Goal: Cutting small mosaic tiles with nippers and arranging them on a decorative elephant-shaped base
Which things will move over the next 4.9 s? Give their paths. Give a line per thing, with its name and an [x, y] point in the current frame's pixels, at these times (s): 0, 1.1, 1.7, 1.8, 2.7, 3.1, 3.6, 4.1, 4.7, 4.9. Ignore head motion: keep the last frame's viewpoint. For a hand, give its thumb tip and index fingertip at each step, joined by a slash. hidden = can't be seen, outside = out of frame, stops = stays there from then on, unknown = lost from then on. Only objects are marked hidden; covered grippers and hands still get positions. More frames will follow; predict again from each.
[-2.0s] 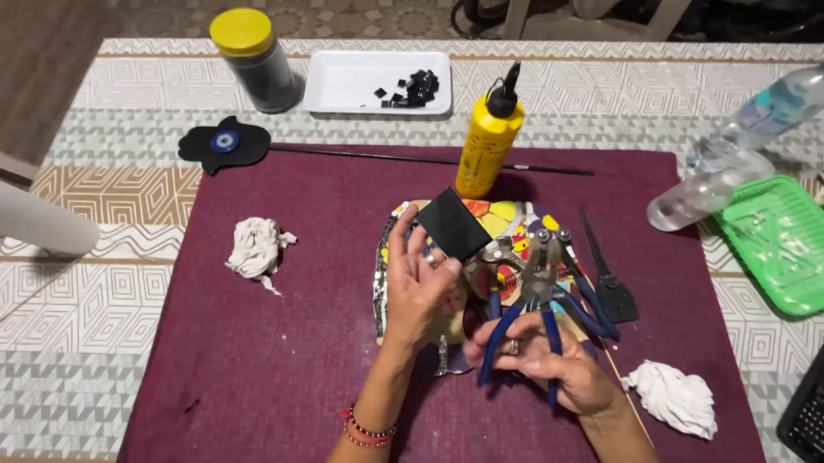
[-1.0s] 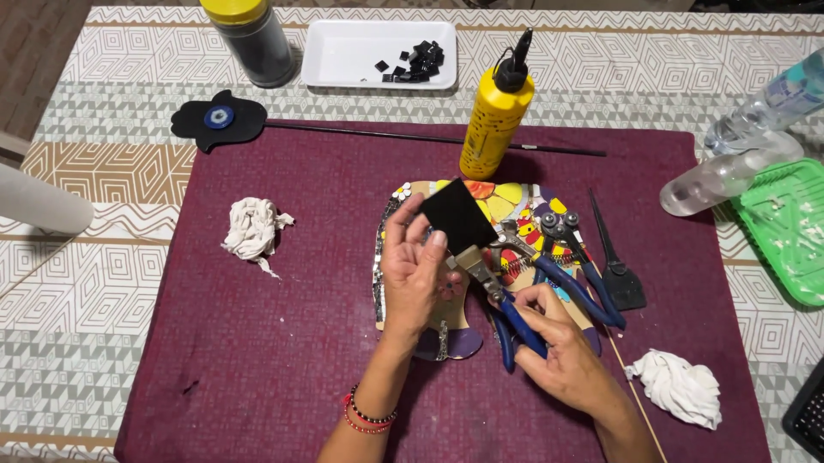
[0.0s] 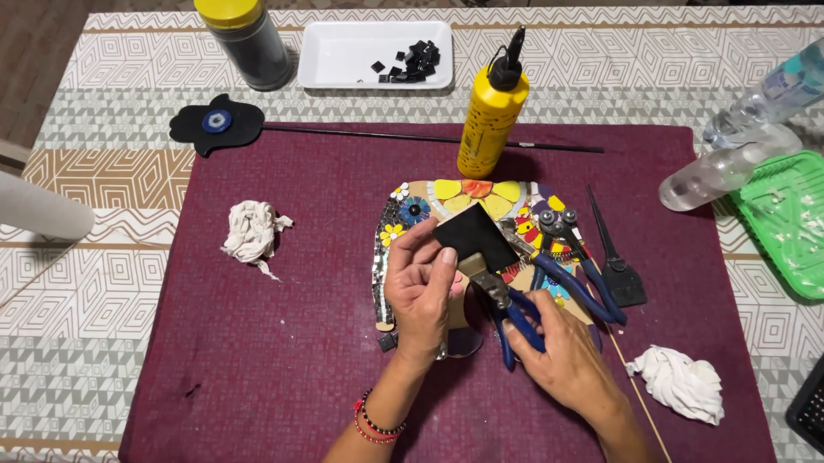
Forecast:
black square tile: [476, 238] [468, 237] [484, 258] [497, 262] [502, 260] [498, 251] stops
thin black tile strip: hidden hidden hidden hidden [462, 241] [471, 242] [462, 228] [508, 261] [548, 317] [521, 289]
blue-handled flat-jaw pliers: [507, 304] [509, 303] [607, 242] [612, 244] [599, 261] stops
nippers with navy and yellow handles: [534, 256] [534, 256] [534, 256] [534, 256] [534, 256] [577, 254] [567, 258] [592, 254] [531, 261] [510, 265]
left hand: [449, 254]/[433, 227] [448, 242]/[427, 224] [465, 256]/[454, 233] [474, 263]/[464, 238] [464, 248]/[455, 214] [470, 250]/[465, 223] [464, 244]/[461, 217] [511, 269]/[501, 253] [550, 318]/[543, 304] [518, 291]/[509, 283]
right hand: [505, 327]/[514, 316] [527, 342]/[517, 285] [588, 278]/[622, 242] [591, 275]/[623, 243] [499, 340]/[541, 262] [559, 327]/[605, 259] [556, 290]/[577, 264] [570, 330]/[539, 271] [511, 312]/[559, 261] [485, 346]/[532, 276]

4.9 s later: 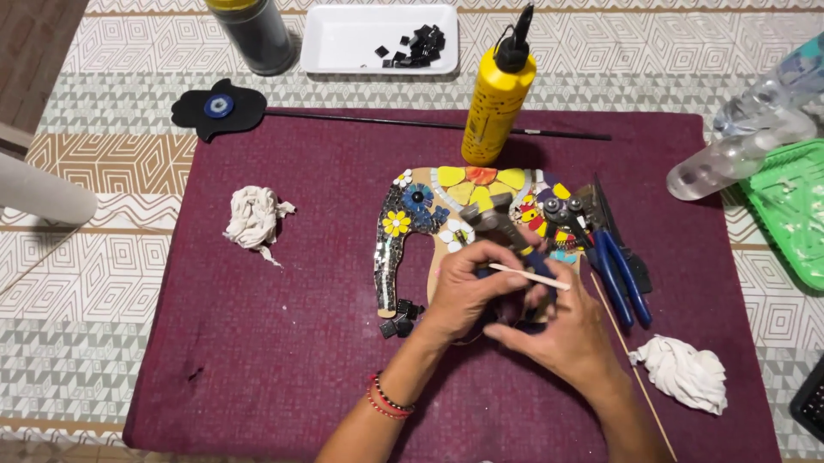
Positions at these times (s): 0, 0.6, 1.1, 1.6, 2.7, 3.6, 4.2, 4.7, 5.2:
thin black tile strip: [529, 277] [465, 225] [436, 217] [438, 215] stops
nippers with navy and yellow handles: [518, 253] [577, 242] [530, 270] [528, 268] [528, 268] [525, 268] stops
left hand: [525, 279]/[516, 270] [468, 227]/[452, 234] [442, 216]/[429, 191] [445, 216]/[417, 181] [447, 217]/[472, 208] [452, 218]/[474, 213] [443, 216]/[468, 210] [449, 218]/[472, 210] [449, 218]/[465, 223]
right hand: [490, 333]/[539, 264] [542, 288]/[543, 278] [541, 303]/[549, 256] [540, 302]/[543, 256] [541, 304]/[548, 276] [541, 305]/[544, 272] stops

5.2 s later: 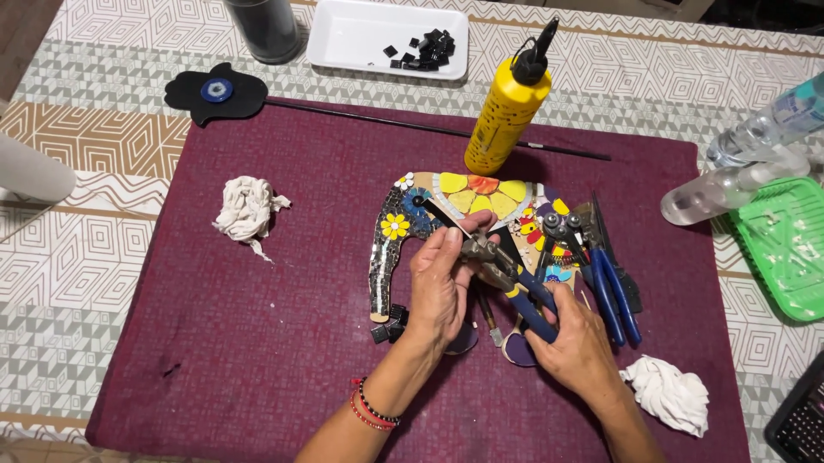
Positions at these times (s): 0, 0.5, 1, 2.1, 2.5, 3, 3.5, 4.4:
left hand: [457, 229]/[473, 235] [457, 227]/[478, 227] [462, 232]/[481, 221] [443, 227]/[469, 219] [446, 228]/[472, 222] [442, 226]/[464, 216] [449, 230]/[474, 228] [450, 230]/[468, 216]
right hand: [534, 327]/[540, 296] [533, 332]/[540, 282] [534, 330]/[538, 295] [526, 332]/[534, 281] [531, 333]/[532, 287] [529, 333]/[536, 285] [531, 336]/[532, 284] [529, 333]/[527, 298]

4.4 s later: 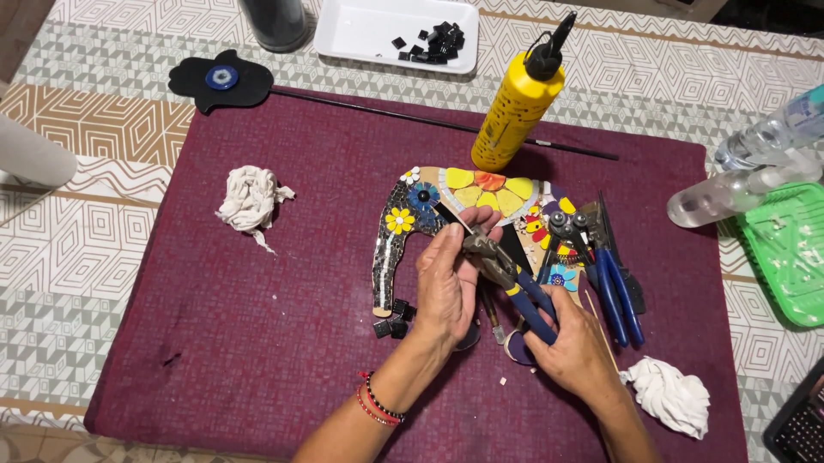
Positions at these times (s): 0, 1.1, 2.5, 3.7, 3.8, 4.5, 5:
right hand: [532, 331]/[531, 296] [531, 333]/[536, 281] [538, 334]/[540, 271] [530, 329]/[534, 313] [529, 334]/[532, 305] [536, 334]/[534, 281] [534, 329]/[530, 296]

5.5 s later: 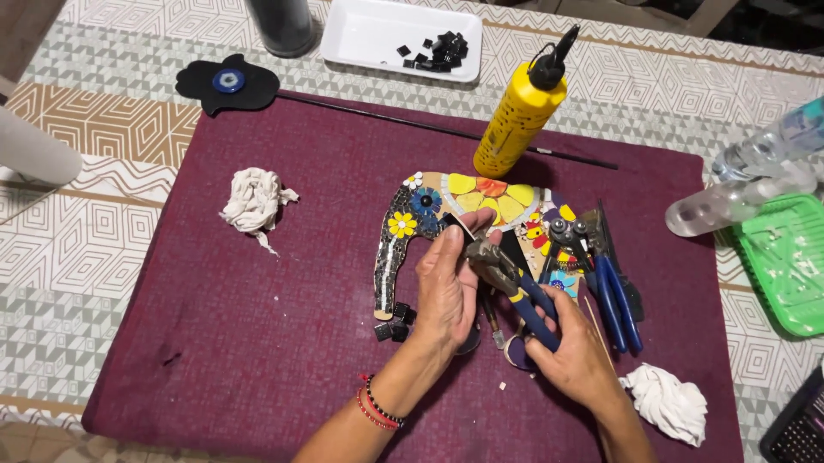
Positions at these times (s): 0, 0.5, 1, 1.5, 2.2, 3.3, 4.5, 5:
right hand: [533, 340]/[534, 290] [534, 338]/[536, 285] [539, 345]/[540, 273] [536, 337]/[535, 286] [528, 329]/[534, 318] [531, 335]/[531, 288] [533, 337]/[530, 292] [533, 335]/[526, 314]

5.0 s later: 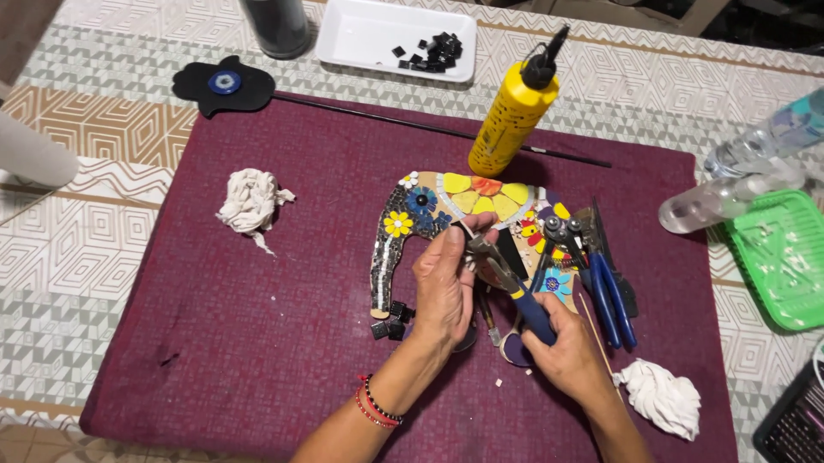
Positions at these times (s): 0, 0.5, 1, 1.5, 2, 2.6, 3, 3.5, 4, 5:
left hand: [459, 229]/[478, 217] [455, 229]/[465, 223] [462, 233]/[471, 232] [463, 233]/[471, 228] [461, 232]/[468, 232] [467, 235]/[476, 233] [461, 235]/[472, 229] [462, 237]/[469, 232] [469, 239]/[477, 238] [463, 238]/[472, 226]
right hand: [529, 333]/[522, 312] [530, 339]/[534, 289] [531, 337]/[531, 294] [529, 333]/[529, 310] [530, 336]/[532, 289] [531, 333]/[528, 297] [527, 334]/[525, 309] [527, 340]/[530, 290] [529, 334]/[526, 301] [528, 339]/[530, 292]

